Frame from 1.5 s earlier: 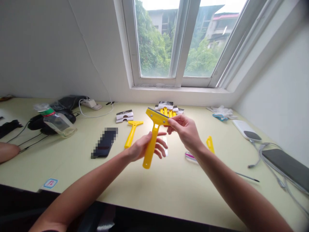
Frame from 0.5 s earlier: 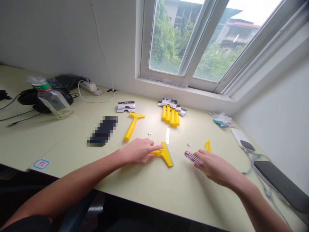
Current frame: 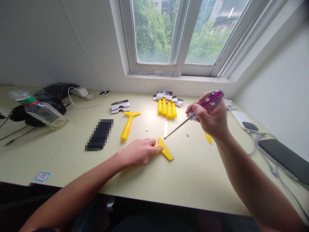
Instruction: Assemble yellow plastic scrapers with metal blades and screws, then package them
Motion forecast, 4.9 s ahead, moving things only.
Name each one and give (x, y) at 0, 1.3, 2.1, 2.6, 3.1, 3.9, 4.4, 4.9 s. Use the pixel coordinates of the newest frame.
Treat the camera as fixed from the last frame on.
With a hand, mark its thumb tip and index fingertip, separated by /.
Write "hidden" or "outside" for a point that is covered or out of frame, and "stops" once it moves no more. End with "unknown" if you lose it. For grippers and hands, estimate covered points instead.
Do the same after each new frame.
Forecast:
screwdriver with clear purple handle: (193, 116) (182, 121) (180, 120) (177, 121) (178, 122) (179, 122) (178, 122) (180, 123)
right hand: (191, 105)/(198, 103) (182, 110)/(188, 98) (188, 104)/(186, 103) (185, 104)/(187, 103) (186, 99)/(189, 101) (185, 102)/(185, 102) (181, 103)/(182, 102) (182, 111)/(178, 104)

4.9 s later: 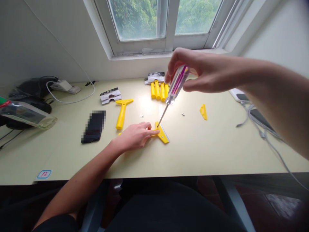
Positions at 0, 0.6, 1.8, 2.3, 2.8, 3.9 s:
yellow scraper handle: (152, 133) (151, 131) (148, 128) (150, 128) (151, 133) (152, 135)
screwdriver with clear purple handle: (170, 99) (152, 107) (163, 115) (164, 117) (184, 101) (175, 100)
right hand: (174, 86)/(169, 80) (146, 123)/(142, 109) (159, 118)/(163, 118) (162, 121)/(166, 120) (171, 95)/(177, 99) (173, 83)/(179, 71)

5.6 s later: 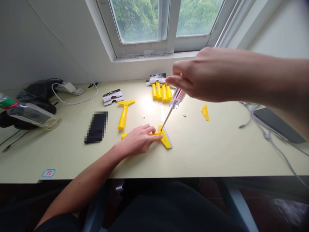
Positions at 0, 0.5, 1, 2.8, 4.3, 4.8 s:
screwdriver with clear purple handle: (175, 102) (174, 103) (189, 84) (177, 112) (179, 112) (182, 111)
right hand: (174, 87)/(178, 84) (171, 93)/(172, 85) (192, 53)/(198, 48) (186, 68)/(181, 66) (186, 97)/(186, 84) (183, 84)/(185, 86)

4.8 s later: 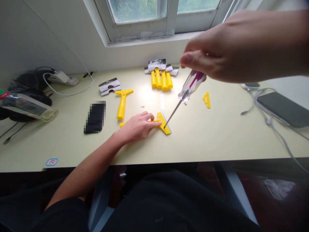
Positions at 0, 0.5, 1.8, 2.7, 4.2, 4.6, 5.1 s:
yellow scraper handle: (152, 122) (152, 123) (151, 123) (148, 120) (149, 116) stops
screwdriver with clear purple handle: (184, 95) (182, 98) (230, 82) hidden (191, 115) stops
yellow plastic clamp plate: (164, 124) (163, 124) (163, 124) (160, 120) (160, 116) stops
metal scraper blade: (167, 122) (167, 123) (165, 123) (164, 119) (155, 103) stops
left hand: (153, 126)/(162, 125) (153, 126)/(162, 125) (152, 125)/(162, 124) (147, 123)/(158, 121) (146, 120)/(158, 117) stops
right hand: (186, 63)/(188, 66) (189, 81)/(179, 65) (198, 68)/(200, 60) (172, 133)/(159, 108) (167, 129)/(152, 104) (167, 130)/(153, 106) (163, 117)/(156, 106)

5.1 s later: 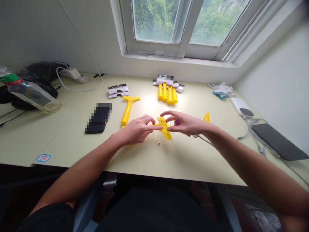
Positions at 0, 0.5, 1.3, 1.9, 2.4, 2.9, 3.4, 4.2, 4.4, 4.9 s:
yellow scraper handle: (154, 127) (154, 128) (154, 128) (155, 128) (155, 127) (155, 127) (141, 119) (119, 115) (119, 112) (119, 112)
small metal screw: hidden (162, 124) (172, 112) (192, 122) stops
small metal screw: hidden hidden (166, 134) (166, 134) (167, 131) (170, 125) (192, 122) (194, 124) stops
left hand: (152, 130)/(163, 129) (153, 132)/(163, 132) (151, 132)/(162, 131) (152, 132)/(162, 131) (152, 130)/(164, 129) (152, 131)/(163, 128) (145, 119)/(148, 111) (127, 103)/(125, 99) (150, 127)/(153, 120) (153, 144)/(157, 127)
right hand: (168, 130)/(161, 118) (162, 125)/(160, 118) (177, 117)/(173, 114) (191, 121)/(189, 120) (168, 133)/(167, 127) (174, 125)/(172, 125) (194, 122)/(191, 122) (166, 135)/(164, 138) (175, 130)/(171, 131) (181, 143)/(173, 138)

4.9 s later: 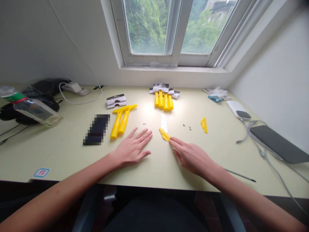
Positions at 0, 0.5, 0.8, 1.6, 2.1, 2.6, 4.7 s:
yellow plastic clamp plate: (165, 135) (219, 137) (210, 124) stops
yellow scraper with blade: (156, 100) (156, 100) (156, 100) (156, 97) (136, 88) (150, 119) (165, 138)
black and white cardboard sleeve: (154, 90) (154, 90) (154, 90) (154, 90) (139, 84) (174, 107) hidden
left hand: (150, 153)/(154, 135) (151, 135)/(147, 122) (151, 133)/(148, 120) (158, 97)/(154, 96) (140, 88)/(138, 87) (143, 126)/(145, 116) unknown
right hand: (178, 150)/(170, 146) (216, 150)/(217, 149) (212, 130)/(210, 130) (173, 137)/(174, 138) (174, 137)/(173, 138) (185, 109)/(178, 107) (176, 123)/(174, 124)

